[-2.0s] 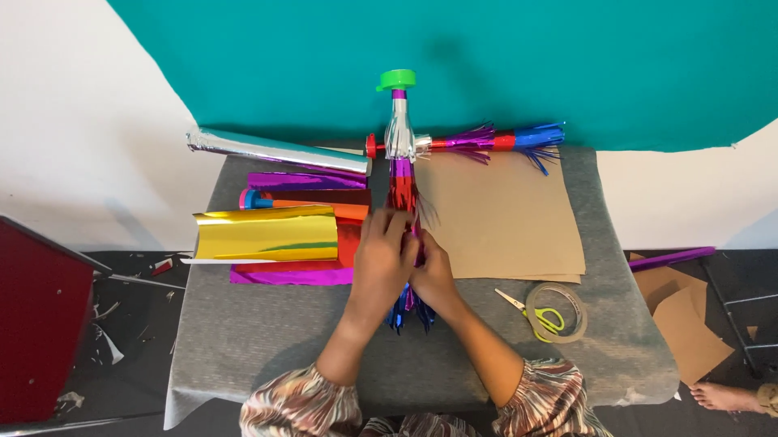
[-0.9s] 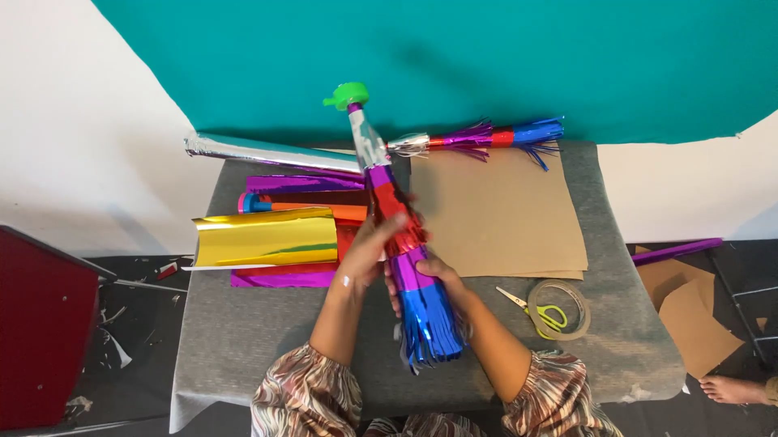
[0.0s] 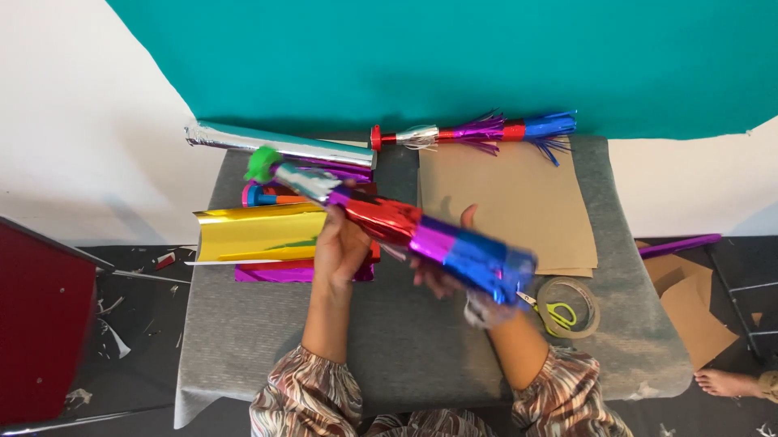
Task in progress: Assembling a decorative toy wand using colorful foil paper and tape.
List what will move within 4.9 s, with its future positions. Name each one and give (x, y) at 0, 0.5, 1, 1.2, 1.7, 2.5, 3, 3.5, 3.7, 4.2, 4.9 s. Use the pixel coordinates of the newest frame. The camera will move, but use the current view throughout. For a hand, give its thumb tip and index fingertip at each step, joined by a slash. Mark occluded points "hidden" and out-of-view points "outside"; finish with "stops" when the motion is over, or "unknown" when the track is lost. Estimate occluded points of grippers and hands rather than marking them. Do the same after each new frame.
foil fringed wand with green cap: (389, 221) (379, 202) (393, 209) (390, 205) (382, 201) (370, 202) (360, 199) (373, 201) (371, 200) (366, 201) (392, 209)
left hand: (337, 203)/(359, 186) (329, 209)/(331, 222) (355, 221)/(355, 215) (358, 212)/(357, 199) (350, 212)/(346, 194) (341, 207)/(333, 192) (330, 209)/(330, 204) (335, 207)/(336, 216) (333, 210)/(336, 213) (328, 211)/(332, 214) (360, 209)/(360, 213)
right hand: (462, 226)/(398, 256) (526, 201)/(529, 192) (472, 206)/(488, 192) (466, 207)/(470, 185) (460, 207)/(477, 197) (497, 191)/(502, 189) (513, 188)/(508, 170) (473, 214)/(473, 177) (476, 211)/(486, 173) (493, 200)/(503, 168) (448, 229)/(467, 185)

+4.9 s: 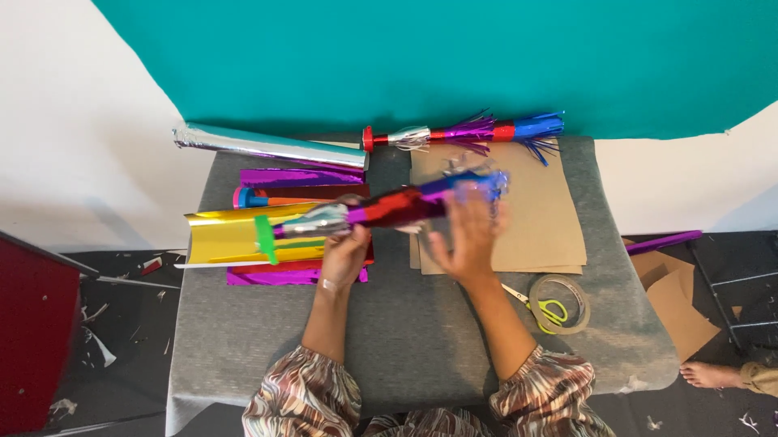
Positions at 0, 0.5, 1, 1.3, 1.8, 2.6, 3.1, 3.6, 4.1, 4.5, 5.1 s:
foil fringed wand with green cap: (387, 209) (403, 217) (372, 209) (373, 216) (386, 239) (386, 236) (370, 222) (363, 222) (363, 221) (359, 219) (355, 217)
left hand: (355, 209)/(355, 213) (402, 242)/(365, 179) (360, 213)/(357, 190) (364, 220)/(353, 193) (396, 260)/(393, 230) (393, 253)/(388, 228) (375, 236)/(364, 215) (367, 227)/(356, 207) (367, 226)/(357, 208) (358, 224)/(347, 206) (355, 222)/(344, 206)
right hand: (442, 228)/(461, 183) (447, 216)/(449, 191) (485, 204)/(530, 164) (514, 197)/(495, 181) (516, 186)/(496, 190) (522, 191)/(494, 188) (524, 185)/(490, 177) (495, 196)/(496, 188) (492, 191)/(496, 185) (498, 190)/(481, 183) (500, 194)/(489, 181)

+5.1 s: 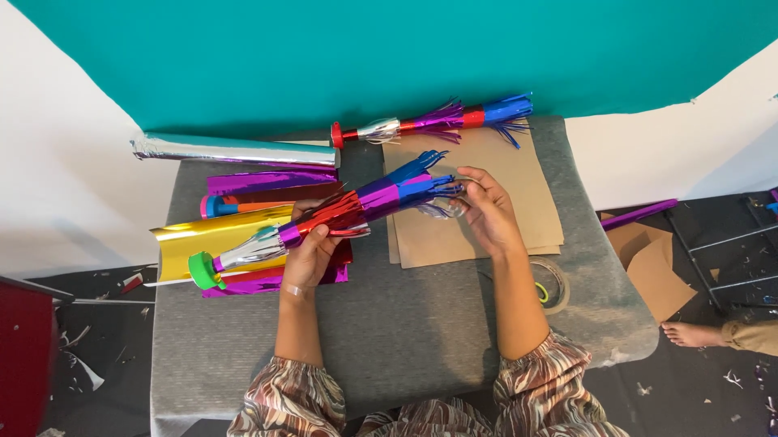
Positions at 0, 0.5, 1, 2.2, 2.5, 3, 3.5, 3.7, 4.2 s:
left hand: (328, 222)/(316, 206) (319, 219)/(308, 202) (321, 220)/(309, 197) (319, 220)/(312, 196) (312, 219)/(305, 197) (312, 217)/(303, 195) (316, 219)/(309, 199) stops
right hand: (472, 181)/(461, 169) (451, 193)/(455, 179) (447, 190)/(455, 183) (455, 184)/(445, 173) (462, 186)/(449, 177) (438, 198)/(435, 199) (445, 196)/(437, 196) (447, 193)/(441, 196) (461, 196)/(453, 193)

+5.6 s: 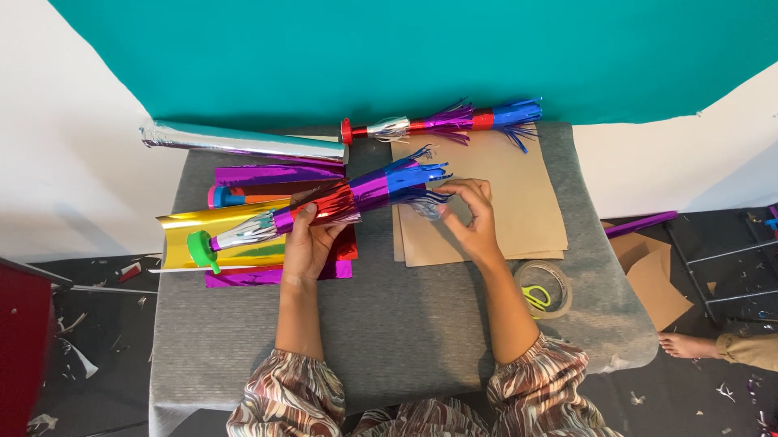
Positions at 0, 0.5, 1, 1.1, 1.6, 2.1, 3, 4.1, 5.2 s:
foil fringed wand with green cap: (323, 205) (325, 207) (329, 203) (330, 202) (349, 203) (346, 161) (354, 169) (459, 163) (453, 170)
left hand: (315, 206)/(317, 192) (320, 205)/(322, 191) (310, 199)/(329, 190) (314, 200)/(331, 191) (340, 202)/(340, 208) (377, 229)/(375, 209) (372, 221)/(368, 197) (435, 271)/(415, 228) (432, 266)/(429, 230)
right hand: (436, 208)/(435, 189) (446, 201)/(442, 197) (449, 190)/(444, 198) (464, 181)/(450, 177) (412, 214)/(407, 191) (386, 240)/(389, 204) (412, 245)/(399, 224) (427, 229)/(411, 208) (421, 245)/(411, 208)

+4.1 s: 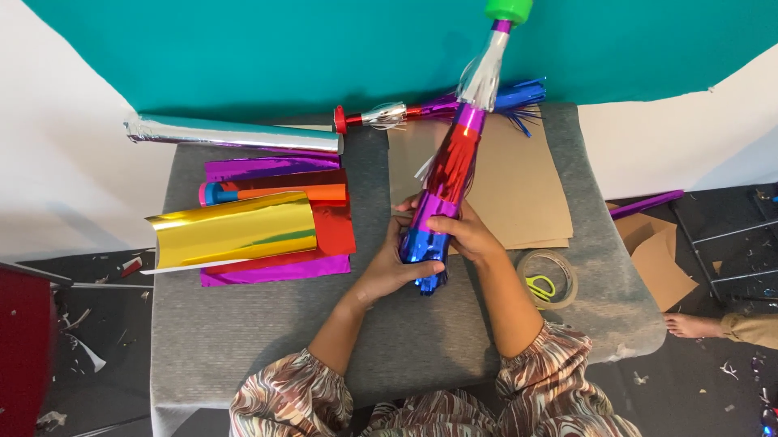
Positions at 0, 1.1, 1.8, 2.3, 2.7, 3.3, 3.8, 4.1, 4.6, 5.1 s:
foil fringed wand with green cap: (459, 152) (453, 160) (484, 153) (391, 201) (374, 224) (375, 225) (378, 221) (366, 220) (360, 213) (357, 216)
left hand: (437, 265)/(415, 220) (433, 261)/(430, 222) (444, 274)/(438, 230) (336, 204)/(373, 179) (355, 216)/(395, 200) (322, 209)/(381, 189) (345, 205)/(395, 194) (350, 200)/(356, 185) (270, 197)/(330, 168) (352, 199)/(363, 185)
right hand: (427, 222)/(410, 200) (421, 239)/(410, 201) (447, 209)/(434, 190) (399, 274)/(380, 249) (388, 297)/(367, 276) (395, 295)/(374, 277) (390, 293)/(373, 275) (375, 281)/(362, 244) (381, 271)/(366, 232) (356, 276)/(363, 225)

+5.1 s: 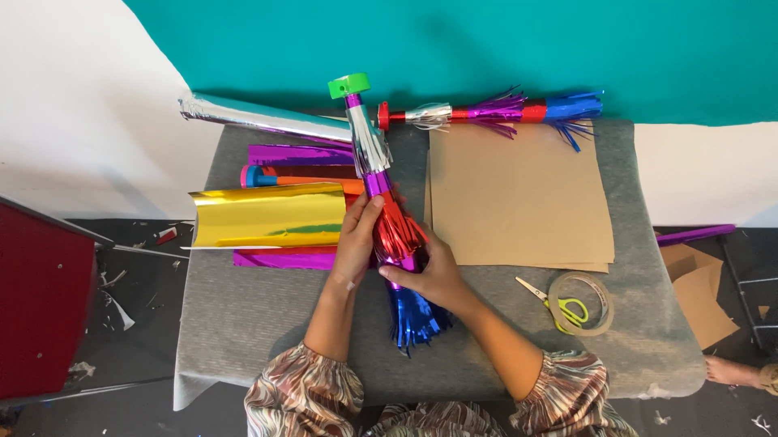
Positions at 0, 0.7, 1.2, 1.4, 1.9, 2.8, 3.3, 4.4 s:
foil fringed wand with green cap: (388, 215) (429, 253) (441, 220) (440, 215) (442, 222) (467, 213) (459, 212) (381, 174)
left hand: (385, 197)/(397, 184) (430, 231)/(455, 231) (450, 269)/(457, 249) (449, 271)/(453, 250) (431, 274)/(458, 260) (462, 274)/(474, 264) (454, 269)/(471, 264) (417, 238)/(412, 209)
right hand: (380, 274)/(392, 225) (446, 228)/(436, 215) (454, 209)/(443, 192) (450, 212)/(439, 201) (460, 213)/(431, 197) (477, 205)/(474, 190) (474, 195)/(446, 187) (414, 276)/(408, 242)

